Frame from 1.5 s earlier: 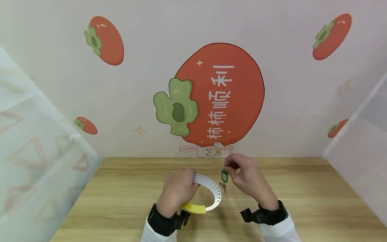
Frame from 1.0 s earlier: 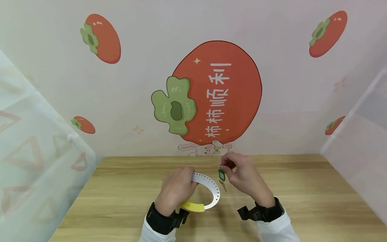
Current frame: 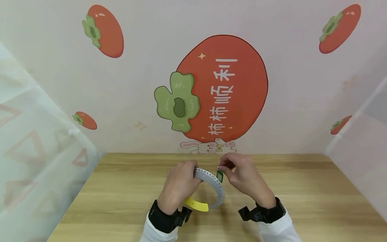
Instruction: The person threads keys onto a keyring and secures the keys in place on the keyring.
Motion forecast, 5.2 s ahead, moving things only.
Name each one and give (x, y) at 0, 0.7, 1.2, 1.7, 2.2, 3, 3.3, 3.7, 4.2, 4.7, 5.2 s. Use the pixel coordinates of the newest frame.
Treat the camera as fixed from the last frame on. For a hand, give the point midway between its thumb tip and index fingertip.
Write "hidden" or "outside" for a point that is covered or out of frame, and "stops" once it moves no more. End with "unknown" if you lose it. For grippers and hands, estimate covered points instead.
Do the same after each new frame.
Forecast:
perforated metal keyring with yellow handle and blue tag: (203, 190) (207, 194) (208, 195) stops
key with green tag: (220, 179) (219, 180) (217, 180) (213, 190) (212, 190) (215, 191) (214, 191) (215, 193) (216, 192) (214, 192) (211, 190)
left hand: (197, 177) (201, 182) (201, 184) (200, 184) (201, 186) (201, 185) (202, 186) (203, 186) (204, 185) (203, 187) (200, 185)
right hand: (217, 170) (215, 173) (212, 175) (211, 177) (212, 177) (212, 176) (212, 177) (214, 178) (213, 178) (210, 179) (209, 178)

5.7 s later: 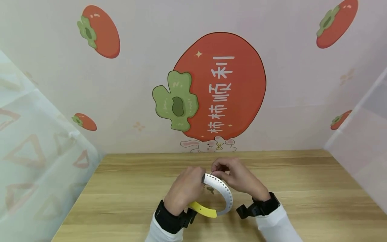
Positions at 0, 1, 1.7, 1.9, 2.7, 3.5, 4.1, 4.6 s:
perforated metal keyring with yellow handle and blue tag: (211, 195) (209, 194) (210, 194) (210, 195) (214, 181) (210, 160) (201, 162) (200, 163)
key with green tag: (211, 188) (212, 188) (212, 188) (211, 190) (216, 180) (214, 161) (213, 170) (212, 178)
left hand: (201, 185) (200, 182) (199, 184) (200, 184) (205, 165) (198, 151) (187, 152) (186, 151)
right hand: (210, 176) (210, 176) (209, 176) (209, 180) (216, 169) (220, 154) (210, 161) (210, 165)

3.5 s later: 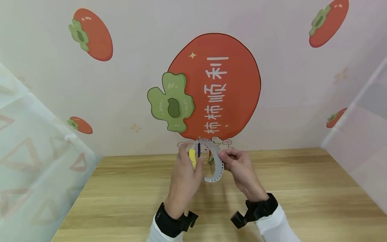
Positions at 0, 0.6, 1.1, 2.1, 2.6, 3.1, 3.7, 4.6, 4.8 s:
perforated metal keyring with yellow handle and blue tag: (207, 161) (198, 163) (196, 164) (198, 165) stops
key with green tag: (211, 161) (210, 170) (208, 178) (213, 179) (213, 179) (213, 178) (213, 176) (216, 175) (217, 175)
left hand: (195, 152) (184, 153) (182, 152) (190, 154) (186, 157) stops
right hand: (216, 155) (207, 162) (207, 166) (212, 166) (211, 168) (210, 167) (211, 165) stops

